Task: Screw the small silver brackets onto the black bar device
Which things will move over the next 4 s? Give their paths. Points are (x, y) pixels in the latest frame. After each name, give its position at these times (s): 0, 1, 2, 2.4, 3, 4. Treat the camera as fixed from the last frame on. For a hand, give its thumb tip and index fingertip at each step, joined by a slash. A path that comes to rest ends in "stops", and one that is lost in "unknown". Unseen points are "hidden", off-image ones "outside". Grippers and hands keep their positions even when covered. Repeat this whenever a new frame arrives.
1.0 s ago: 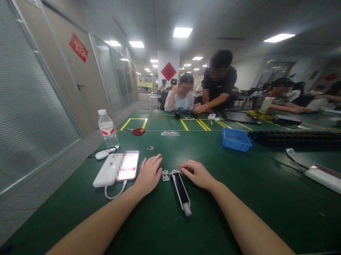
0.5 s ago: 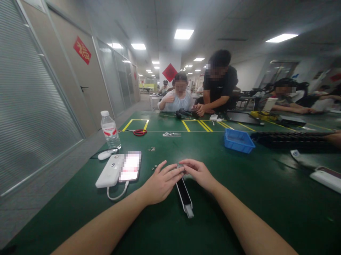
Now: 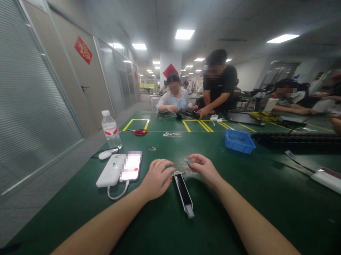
small silver bracket: (188, 162) (187, 171) (186, 173) stops
left hand: (169, 176)/(176, 172) (169, 178)/(170, 177) stops
right hand: (188, 166)/(189, 160) (188, 175)/(187, 169) (186, 176)/(185, 173) (185, 176)/(183, 174) (185, 175)/(183, 174) (185, 176)/(185, 176)

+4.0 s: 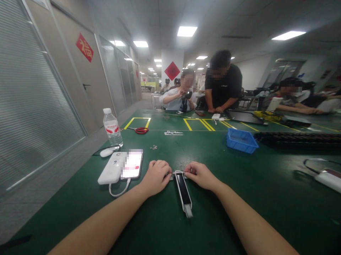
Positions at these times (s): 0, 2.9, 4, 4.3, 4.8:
left hand: (170, 175)/(171, 175) (161, 176)/(160, 162) (156, 168)/(160, 167) (157, 167)/(162, 166) (167, 173)/(169, 173)

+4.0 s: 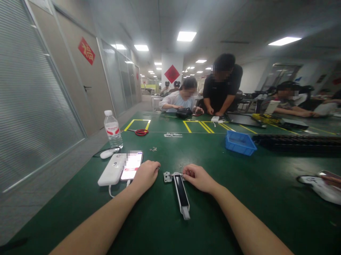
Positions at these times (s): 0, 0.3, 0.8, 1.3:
left hand: (156, 169)/(160, 168) (157, 169)/(162, 167) (167, 174)/(168, 175) (169, 178)/(169, 177)

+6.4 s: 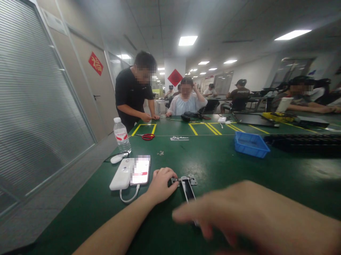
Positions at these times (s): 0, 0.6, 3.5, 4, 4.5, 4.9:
right hand: outside/(191, 228) (195, 180)/(191, 179) unknown

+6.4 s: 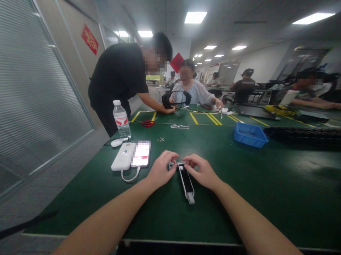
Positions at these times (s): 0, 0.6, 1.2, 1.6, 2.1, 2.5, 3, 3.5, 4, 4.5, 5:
left hand: (175, 165)/(179, 159) (178, 167)/(183, 161) (174, 166)/(177, 166) (173, 166)/(177, 166) (173, 166)/(177, 166) (173, 167)/(177, 165) (174, 167)/(177, 165) (173, 167)/(178, 164) stops

